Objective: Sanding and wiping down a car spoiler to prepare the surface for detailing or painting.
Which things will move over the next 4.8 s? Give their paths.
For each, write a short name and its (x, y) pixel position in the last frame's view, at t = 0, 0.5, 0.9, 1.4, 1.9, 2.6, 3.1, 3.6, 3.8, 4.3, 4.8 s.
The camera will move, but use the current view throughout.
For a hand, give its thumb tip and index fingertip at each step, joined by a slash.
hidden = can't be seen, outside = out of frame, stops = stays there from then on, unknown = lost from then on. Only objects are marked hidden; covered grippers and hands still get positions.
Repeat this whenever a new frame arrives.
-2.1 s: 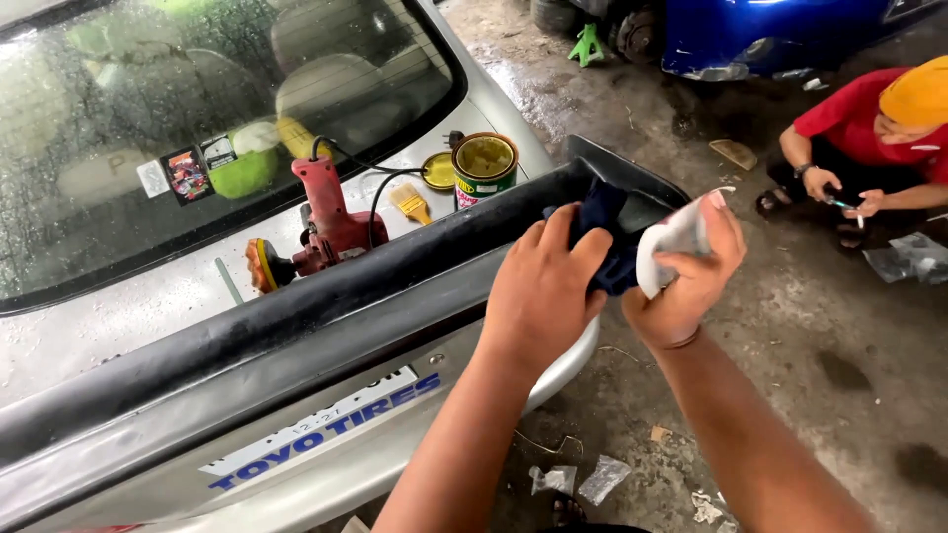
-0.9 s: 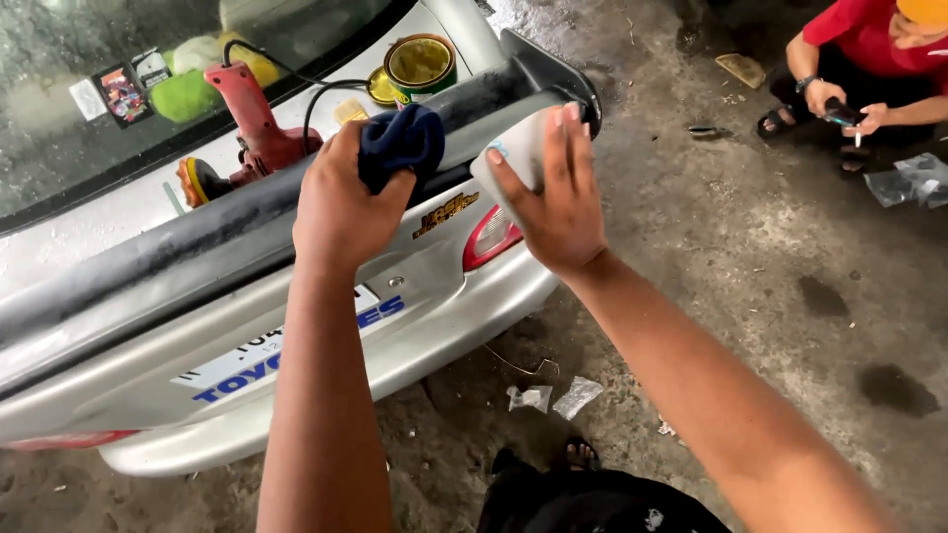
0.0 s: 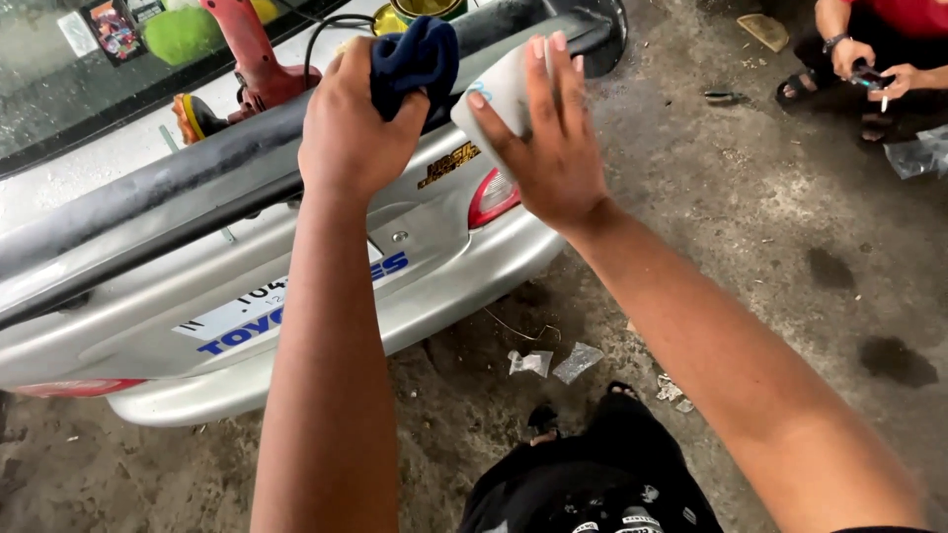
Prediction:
dark blue cloth: (413, 64) (411, 66) (430, 58) (494, 109) (464, 125) (534, 35) (435, 95) (432, 94) (431, 95) (428, 94) (423, 98)
white sandpaper sheet: (504, 96) (530, 78) (537, 107) (632, 138) (606, 100) (633, 96) (529, 89) (517, 77) (512, 82) (550, 55) (501, 83)
left hand: (414, 96)/(386, 68) (419, 103)/(386, 63) (438, 99)/(412, 49) (476, 121)/(475, 141) (446, 151)/(455, 132) (556, 92)/(540, 33) (451, 124)/(430, 84) (447, 128)/(431, 84) (448, 119)/(432, 84) (441, 122)/(423, 81) (438, 132)/(420, 87)
right hand: (496, 114)/(473, 99) (528, 101)/(495, 73) (527, 127)/(502, 102) (599, 169)/(593, 128) (592, 143)/(569, 93) (621, 115)/(608, 67) (536, 109)/(501, 66) (530, 99)/(490, 67) (499, 92)/(474, 74) (541, 78)/(528, 34) (504, 103)/(467, 75)

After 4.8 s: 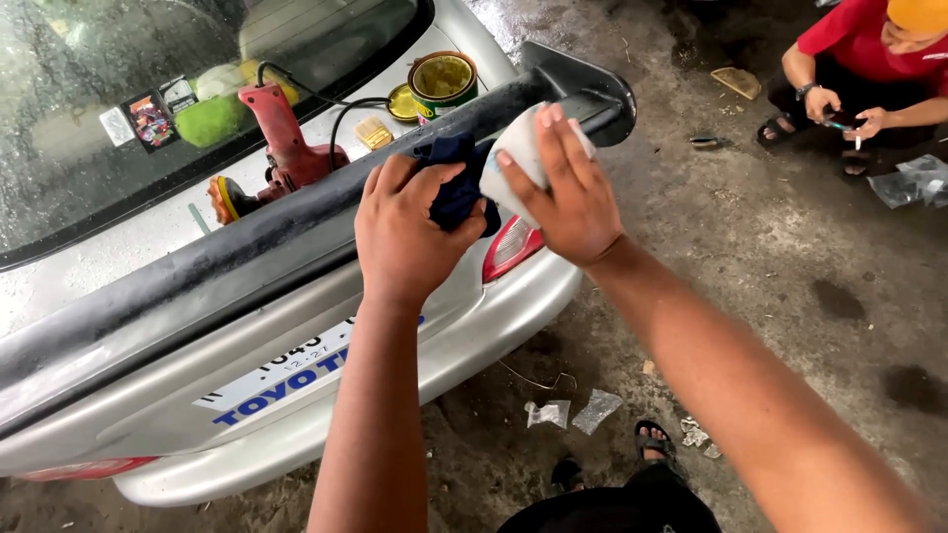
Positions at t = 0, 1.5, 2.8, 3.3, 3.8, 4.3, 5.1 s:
dark blue cloth: (458, 178) (444, 184) (442, 187) (444, 183) (529, 114) (533, 111) (613, 102)
white sandpaper sheet: (527, 160) (530, 150) (533, 119) (541, 115) (613, 103) (653, 140) (618, 159)
left hand: (471, 206)/(456, 169) (459, 198)/(441, 170) (463, 197)/(444, 173) (462, 197)/(445, 171) (568, 153)/(540, 123) (571, 142)/(533, 129) (640, 95)/(602, 92)
right hand: (530, 177)/(496, 154) (531, 171)/(490, 154) (558, 168)/(496, 116) (566, 152)/(513, 115) (603, 129)/(597, 78) (638, 162)/(650, 118) (606, 148)/(654, 114)

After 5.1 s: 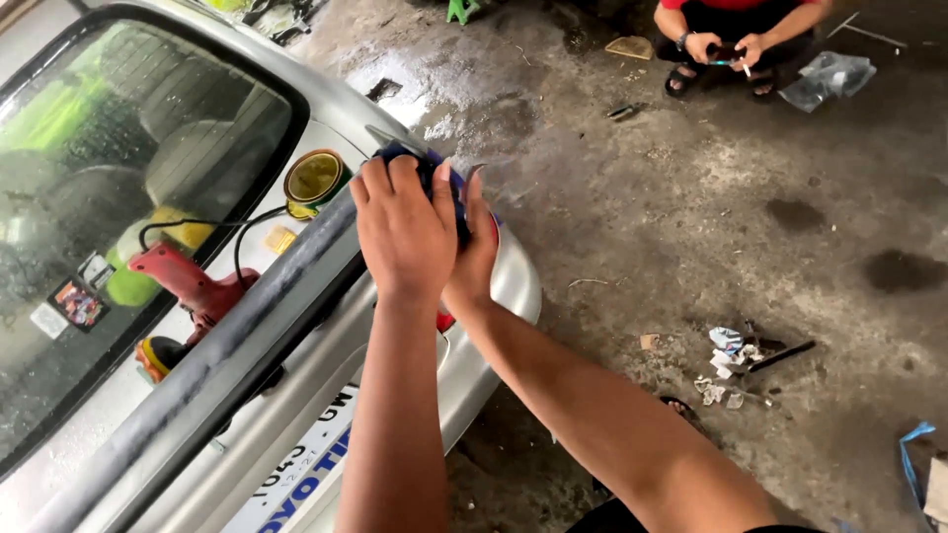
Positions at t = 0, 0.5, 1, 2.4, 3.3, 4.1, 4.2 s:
dark blue cloth: (424, 178) (419, 169) (436, 210) (423, 189) (332, 270) (336, 270) (334, 277)
white sandpaper sheet: (479, 204) (480, 209) hidden (456, 187) (398, 193) (386, 207) (379, 214)
left hand: (442, 166)/(412, 171) (470, 203)/(429, 183) (494, 196)/(482, 182) (448, 177)/(424, 157) (360, 255)/(319, 277) (357, 267)/(316, 263) (346, 292)/(308, 258)
right hand: (451, 206)/(477, 165) (477, 206)/(478, 182) (495, 252)/(512, 218) (454, 218)/(466, 173) (431, 208)/(369, 195) (400, 238)/(354, 207) (390, 244)/(345, 216)

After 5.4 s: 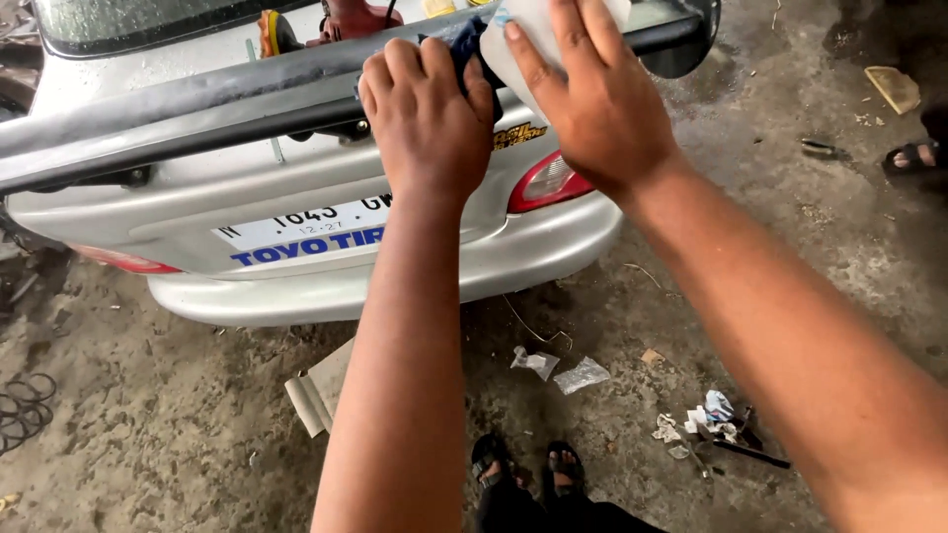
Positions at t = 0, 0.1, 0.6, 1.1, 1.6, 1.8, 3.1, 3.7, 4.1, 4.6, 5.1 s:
dark blue cloth: (462, 56) (469, 54) (475, 69) (455, 103) (459, 60) (566, 37) (479, 63) (357, 100) (298, 109) stops
white sandpaper sheet: (541, 41) (542, 43) (561, 40) (505, 46) (550, 26) (603, 22) (613, 26) (420, 63) (383, 81) (368, 73) (373, 63)
left hand: (469, 62)/(441, 77) (475, 58)/(444, 74) (477, 66)/(437, 64) (441, 47)/(431, 59) (469, 61)/(441, 69) (597, 59)/(569, 38) (498, 67)/(450, 70) (350, 70)/(328, 96) (280, 80)/(269, 113) (281, 88)/(268, 117) (281, 88)/(267, 119)
right hand: (531, 58)/(510, 22) (540, 51)/(523, 12) (570, 42)/(518, 23) (485, 65)/(453, 50) (553, 41)/(513, 4) (615, 24)/outside (591, 36)/(569, 3) (415, 103)/(383, 85) (356, 135)/(341, 91) (336, 148)/(333, 86) (353, 113)/(335, 71)

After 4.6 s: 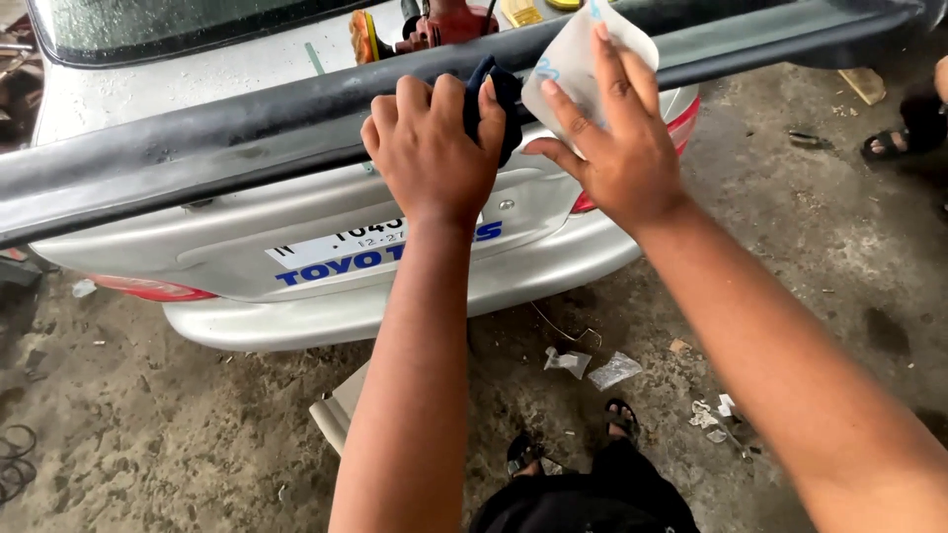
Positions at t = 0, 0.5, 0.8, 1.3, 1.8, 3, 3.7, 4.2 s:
dark blue cloth: (493, 104) (491, 104) (488, 103) (488, 105) (489, 106) (489, 100) (627, 67) (710, 42)
white sandpaper sheet: (585, 68) (595, 57) (555, 70) (571, 91) (614, 51) (677, 50) (856, 9) outside
left hand: (485, 86)/(454, 119) (483, 86)/(451, 120) (481, 84)/(451, 119) (480, 86)/(450, 117) (480, 86)/(451, 117) (472, 83)/(455, 115) (621, 48)/(584, 74) (722, 19)/(674, 49)
right hand: (524, 149)/(543, 83) (550, 111)/(551, 67) (544, 131)/(511, 99) (550, 143)/(515, 116) (568, 99)/(549, 68) (631, 98)/(613, 57) (782, 35)/outside (788, 29)/outside

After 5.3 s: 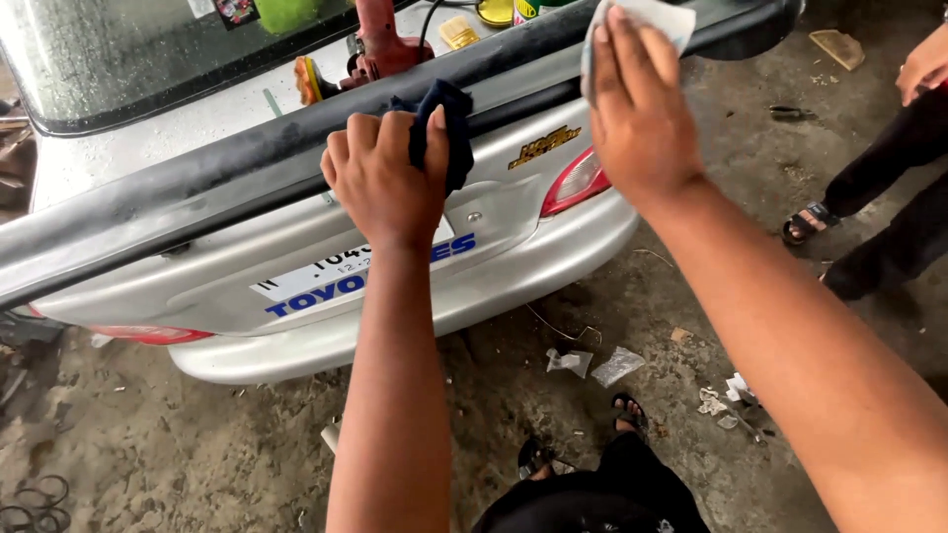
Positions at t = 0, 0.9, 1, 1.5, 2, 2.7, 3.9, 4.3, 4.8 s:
white sandpaper sheet: (637, 41) (526, 78) (510, 91) (533, 79) (565, 68) (627, 37) (655, 36) (608, 61) (648, 39)
right hand: (593, 78)/(600, 31) (515, 121)/(484, 95) (497, 144)/(467, 114) (510, 129)/(486, 95) (547, 121)/(518, 83) (600, 87)/(579, 49) (628, 78)/(608, 39) (584, 113)/(562, 81) (617, 88)/(597, 52)

